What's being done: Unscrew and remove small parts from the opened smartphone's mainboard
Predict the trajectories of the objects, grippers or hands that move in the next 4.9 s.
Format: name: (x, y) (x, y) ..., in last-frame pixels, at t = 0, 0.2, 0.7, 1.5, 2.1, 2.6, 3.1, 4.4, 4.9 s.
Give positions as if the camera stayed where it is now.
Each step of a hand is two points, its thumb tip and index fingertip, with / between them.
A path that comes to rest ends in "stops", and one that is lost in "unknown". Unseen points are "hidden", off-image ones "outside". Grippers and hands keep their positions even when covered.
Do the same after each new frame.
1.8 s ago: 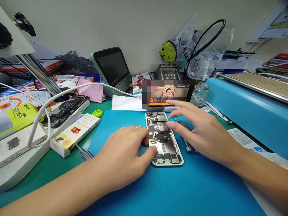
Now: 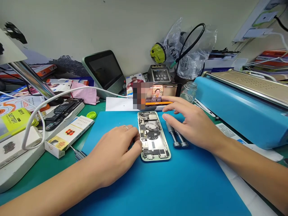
dark ribbed precision screwdriver: (81, 156) (81, 156) (81, 156) (81, 156) (81, 156) (81, 156) (81, 156) (85, 166) (88, 168)
left hand: (142, 137)/(137, 148) (142, 137)/(137, 149) (141, 137)/(135, 148) (142, 140)/(133, 151) (139, 139)/(135, 148) (140, 139)/(134, 148) (137, 142)/(129, 154) (69, 168)/(88, 163) unknown
right hand: (164, 114)/(161, 113) (164, 113)/(161, 112) (168, 106)/(166, 109) (166, 122)/(167, 127) (164, 122)/(169, 127) (161, 122)/(166, 125) (166, 123)/(165, 127) unknown

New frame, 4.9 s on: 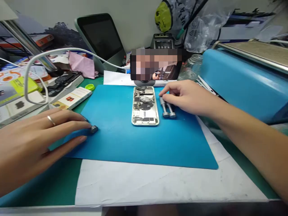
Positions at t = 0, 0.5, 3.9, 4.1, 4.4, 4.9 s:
grey precision screwdriver: (170, 108) (171, 106) (145, 94) (150, 85) (164, 73) (148, 89)
dark ribbed precision screwdriver: (87, 123) (89, 125) (77, 113) stops
right hand: (162, 97)/(160, 99) (165, 103)/(164, 97) (156, 103)/(133, 79) (161, 90)/(147, 58) (167, 77)/(168, 53) (152, 94)/(147, 78)

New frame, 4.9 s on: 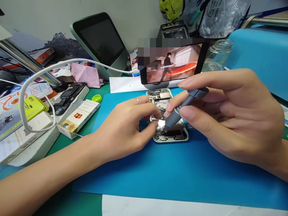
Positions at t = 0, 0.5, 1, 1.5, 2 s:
grey precision screwdriver: (184, 109) (186, 108) (203, 93) (203, 97) hidden
left hand: (153, 119)/(160, 123) (152, 126)/(165, 127) (165, 128)/(167, 126) (165, 122)/(166, 129) (170, 100)/(166, 112)
right hand: (181, 108)/(180, 91) (184, 105)/(182, 87) (197, 95)/(212, 52) (193, 110)/(207, 51) unknown

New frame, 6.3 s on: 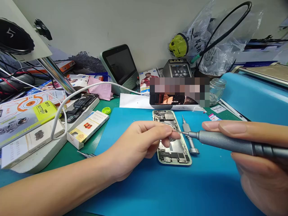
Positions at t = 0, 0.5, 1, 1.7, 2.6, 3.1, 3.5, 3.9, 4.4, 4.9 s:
left hand: (177, 124)/(181, 140) (175, 123)/(181, 137) (175, 140)/(182, 131) (181, 144)/(191, 146) (170, 144)/(173, 164) (169, 144)/(168, 165) (168, 143)/(172, 162) (168, 144)/(173, 163) (167, 144)/(176, 155) (168, 144)/(176, 156)

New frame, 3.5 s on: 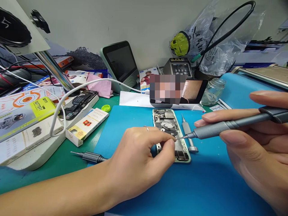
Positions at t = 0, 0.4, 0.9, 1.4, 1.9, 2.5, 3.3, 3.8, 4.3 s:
grey precision screwdriver: (232, 125) (232, 125) (231, 125) (231, 124) (231, 124) (233, 123) (192, 115) (186, 123) (180, 130)
left hand: (168, 141)/(173, 160) (169, 142)/(174, 160) (167, 142)/(177, 153) (169, 142)/(177, 153) (169, 141)/(177, 152) (167, 141)/(174, 153) (203, 194)/outside unknown
right hand: (211, 128)/(243, 90) (211, 127)/(243, 91) (212, 128)/(245, 90) (216, 128)/(245, 86) (215, 127)/(247, 87) (216, 121)/(254, 80) (184, 121)/(212, 92) unknown

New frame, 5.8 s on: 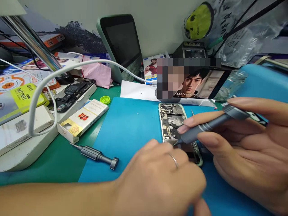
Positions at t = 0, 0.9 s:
grey precision screwdriver: (207, 127) (227, 123)
left hand: (192, 177)/(184, 194) (195, 156)/(203, 164)
right hand: (199, 135)/(233, 102) (236, 108)/(256, 90)

